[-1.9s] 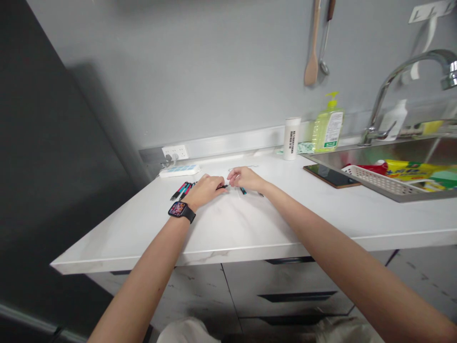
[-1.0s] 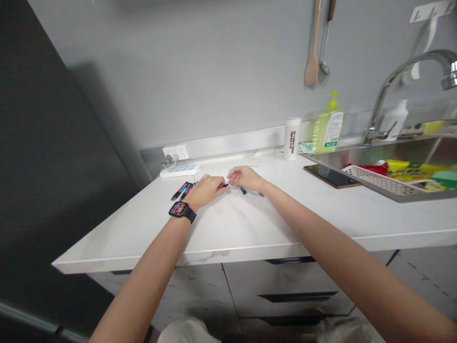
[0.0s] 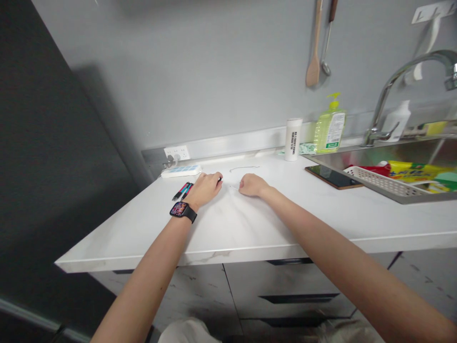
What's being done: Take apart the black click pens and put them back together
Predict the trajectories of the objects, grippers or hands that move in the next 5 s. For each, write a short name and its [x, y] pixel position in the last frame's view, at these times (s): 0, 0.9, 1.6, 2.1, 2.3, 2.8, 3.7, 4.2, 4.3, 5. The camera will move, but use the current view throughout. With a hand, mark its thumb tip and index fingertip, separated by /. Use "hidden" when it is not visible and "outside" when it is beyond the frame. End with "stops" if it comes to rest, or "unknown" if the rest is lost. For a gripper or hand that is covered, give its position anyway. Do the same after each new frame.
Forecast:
black pen grip section: [220, 179] [220, 181] [220, 182] [220, 183] [221, 183] [222, 183] [219, 178] [219, 182] [219, 182] [217, 193]
white ink refill: [233, 187] [232, 187] [229, 180] [230, 181] [230, 181] [229, 179] [226, 173] [227, 173] [225, 174] [222, 187]
left hand: [221, 182]/[222, 180] [221, 183]/[222, 181] [221, 186]/[221, 184] [221, 186]/[221, 184] [222, 187]/[221, 184] [223, 186]/[222, 184] [220, 182]/[222, 176] [220, 184]/[224, 177] [220, 184]/[223, 177] [220, 193]/[222, 188]
right hand: [242, 191]/[241, 192] [241, 185]/[237, 183] [239, 178]/[233, 180] [241, 180]/[234, 181] [240, 179]/[233, 181] [234, 178]/[227, 178] [231, 177]/[226, 167] [236, 178]/[231, 171] [235, 184]/[230, 180] [239, 190]/[232, 196]

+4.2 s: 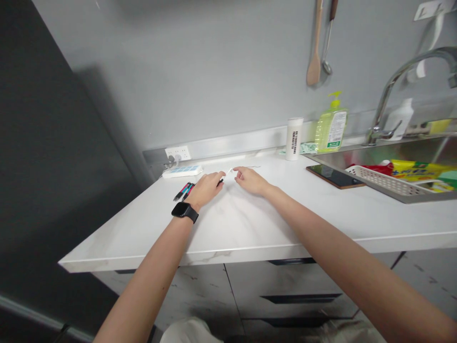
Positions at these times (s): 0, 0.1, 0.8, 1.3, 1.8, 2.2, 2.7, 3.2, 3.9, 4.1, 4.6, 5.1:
teal pen barrel with black top: hidden hidden hidden hidden hidden [243, 185] [236, 185] [233, 185] stops
black pen grip section: [220, 182] [220, 182] [218, 193] [218, 194] [217, 196] stops
white ink refill: [228, 173] [226, 174] [223, 187] hidden hidden hidden hidden hidden hidden hidden hidden hidden
left hand: [221, 184]/[225, 177] [221, 184]/[225, 177] [221, 193]/[223, 188] [223, 190]/[223, 193] [229, 190]/[228, 193] [223, 188]/[226, 192] [221, 183]/[223, 185] [224, 184]/[226, 186] [224, 184]/[226, 186] [225, 183]/[227, 184] stops
right hand: [237, 178]/[232, 171] [236, 183]/[231, 180] [240, 190]/[233, 196] [237, 193]/[232, 194] [231, 187]/[231, 184] [246, 187]/[244, 187] [240, 186]/[235, 186] [238, 186]/[232, 186] stops

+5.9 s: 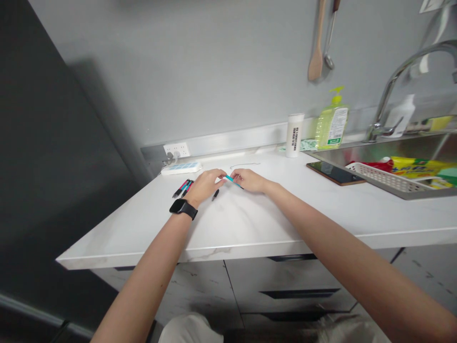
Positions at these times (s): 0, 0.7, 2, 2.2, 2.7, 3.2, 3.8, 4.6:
teal pen barrel with black top: [233, 181] [235, 177] [239, 174] [239, 173] [239, 175] stops
black pen grip section: [215, 195] [216, 186] [219, 180] [219, 180] [219, 185] stops
left hand: [225, 180]/[227, 178] [220, 184]/[218, 187] stops
right hand: [236, 180]/[230, 181] [238, 180]/[233, 179] [241, 173]/[234, 165] [240, 173]/[233, 164] [240, 175]/[233, 167] [238, 178]/[231, 170] [237, 181]/[230, 177] [238, 178]/[233, 178]

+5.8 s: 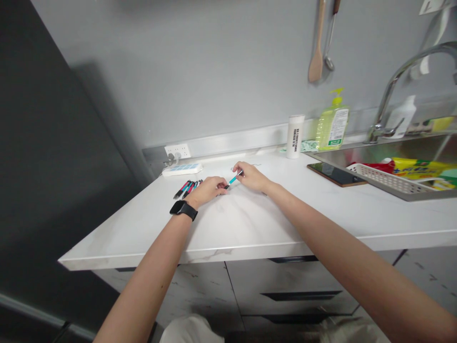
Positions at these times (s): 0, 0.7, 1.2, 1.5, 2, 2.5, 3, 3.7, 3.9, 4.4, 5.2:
teal pen barrel with black top: [236, 177] [235, 171] [235, 168] [238, 165] [236, 168] [234, 167] [234, 168] [235, 168] [237, 165] [248, 158] [248, 172]
white ink refill: [228, 184] [230, 180] [232, 178] [233, 176] hidden hidden hidden hidden [231, 176] [235, 173] [227, 176]
left hand: [228, 194]/[227, 190] [228, 190]/[224, 184] [233, 188]/[223, 181] [232, 186]/[221, 180] [231, 186]/[221, 180] [232, 186]/[223, 181] [232, 187]/[223, 182] [232, 187]/[223, 181] [232, 184]/[222, 180] [230, 187]/[232, 184] [228, 188]/[222, 189]
right hand: [240, 177]/[233, 173] [232, 172]/[237, 161] [236, 172]/[232, 158] [236, 167]/[239, 155] [236, 171]/[236, 158] [234, 170]/[235, 157] [234, 172]/[234, 160] [233, 172]/[234, 160] [235, 167]/[238, 154] [245, 160]/[251, 148] [246, 174]/[247, 165]

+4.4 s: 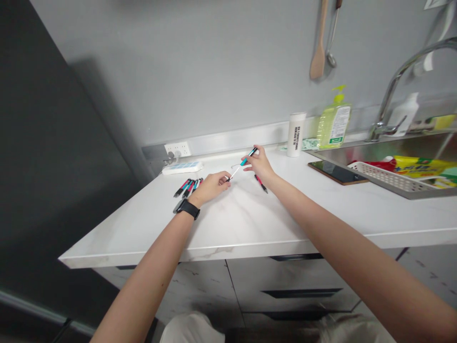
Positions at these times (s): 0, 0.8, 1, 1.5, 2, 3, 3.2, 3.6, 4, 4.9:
teal pen barrel with black top: [248, 156] [248, 170] [249, 170] [247, 171] [238, 176] stops
black pen grip section: [227, 180] [221, 180] [224, 186] [221, 185] [212, 177] [208, 171] [209, 172] [212, 172] [214, 177] [216, 179]
white ink refill: [235, 171] [228, 174] [232, 179] [227, 174] [212, 164] [206, 158] [208, 159] [213, 163] [223, 171] [224, 177]
left hand: [230, 185]/[233, 182] [228, 186]/[222, 187] [233, 197]/[229, 193] [228, 192]/[224, 189] [225, 180]/[215, 177] [225, 173]/[209, 171] [227, 173]/[210, 173] [216, 175]/[215, 175] [215, 180]/[222, 179] [219, 183]/[223, 177]
right hand: [246, 158]/[252, 146] [247, 173]/[248, 163] [245, 173]/[248, 164] [244, 174]/[247, 161] [237, 178]/[241, 174] [234, 177]/[235, 176] [235, 176]/[235, 174] [237, 172]/[236, 171] [235, 174]/[237, 172] [237, 178]/[237, 175]

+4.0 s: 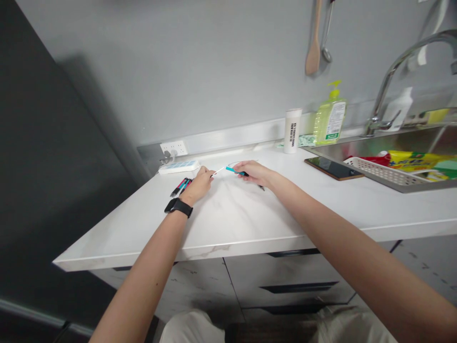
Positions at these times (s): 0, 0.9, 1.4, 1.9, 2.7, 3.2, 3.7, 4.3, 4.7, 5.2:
black pen grip section: [211, 175] [213, 177] [225, 177] [227, 179] [225, 178] [220, 179] [216, 176] [216, 177] [216, 176] [228, 182]
white ink refill: [220, 170] [221, 175] [228, 174] hidden hidden hidden hidden hidden hidden hidden
left hand: [212, 179]/[219, 178] [216, 181]/[220, 175] [225, 181]/[222, 176] [230, 183]/[224, 175] [228, 180]/[225, 175] [226, 181]/[226, 181] [222, 179]/[223, 177] [224, 180]/[220, 176] [223, 178]/[218, 175] [232, 185]/[230, 175]
right hand: [232, 172]/[234, 170] [234, 175]/[234, 173] [233, 169]/[237, 161] [233, 167]/[238, 155] [233, 166]/[238, 157] [234, 180]/[237, 171] [233, 176]/[236, 170] [232, 177]/[235, 170] [232, 169]/[235, 161] [232, 164]/[233, 155]

